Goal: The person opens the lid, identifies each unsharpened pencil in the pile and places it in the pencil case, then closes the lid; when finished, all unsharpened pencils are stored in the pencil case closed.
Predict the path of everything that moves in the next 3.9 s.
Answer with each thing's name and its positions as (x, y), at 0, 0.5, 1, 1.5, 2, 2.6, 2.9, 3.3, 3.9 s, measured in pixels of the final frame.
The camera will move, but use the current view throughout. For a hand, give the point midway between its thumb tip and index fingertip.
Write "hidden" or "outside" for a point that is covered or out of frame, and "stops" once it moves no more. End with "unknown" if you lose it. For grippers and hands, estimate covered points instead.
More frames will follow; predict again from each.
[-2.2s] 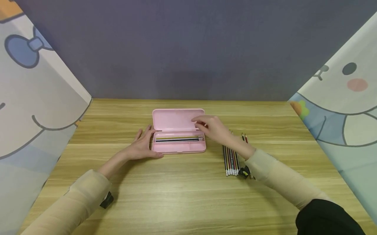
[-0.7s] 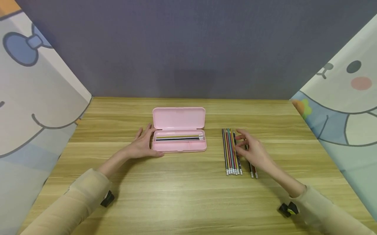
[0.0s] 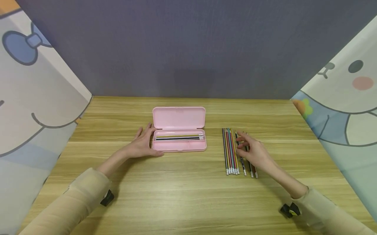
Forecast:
yellow unsharpened pencil: (235, 151) (235, 151) (235, 151) (236, 151) (236, 151) (237, 148) (238, 145) (236, 136) (225, 121)
right hand: (239, 143) (237, 145) (236, 146) (238, 145) (237, 146) (238, 144) (240, 141) (239, 132) (227, 119)

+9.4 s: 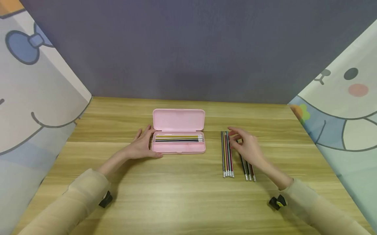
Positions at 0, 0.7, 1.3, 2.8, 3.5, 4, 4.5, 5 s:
teal unsharpened pencil: (229, 154) (229, 154) (229, 154) (230, 154) (230, 153) (233, 151) (235, 147) (235, 141)
right hand: (231, 135) (232, 145) (234, 146) (231, 149) (233, 148) (236, 146) (238, 143) (238, 138)

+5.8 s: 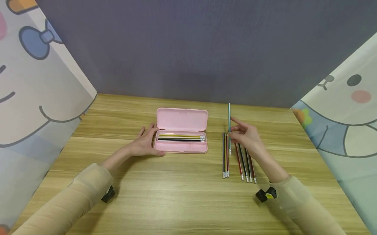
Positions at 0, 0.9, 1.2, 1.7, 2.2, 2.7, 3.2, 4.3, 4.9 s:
teal unsharpened pencil: (230, 129) (204, 116) (189, 118) (182, 128) (181, 134) (181, 138) stops
right hand: (231, 126) (204, 115) (191, 120) (182, 130) (182, 136) (182, 138) (188, 133) (220, 142) (224, 146)

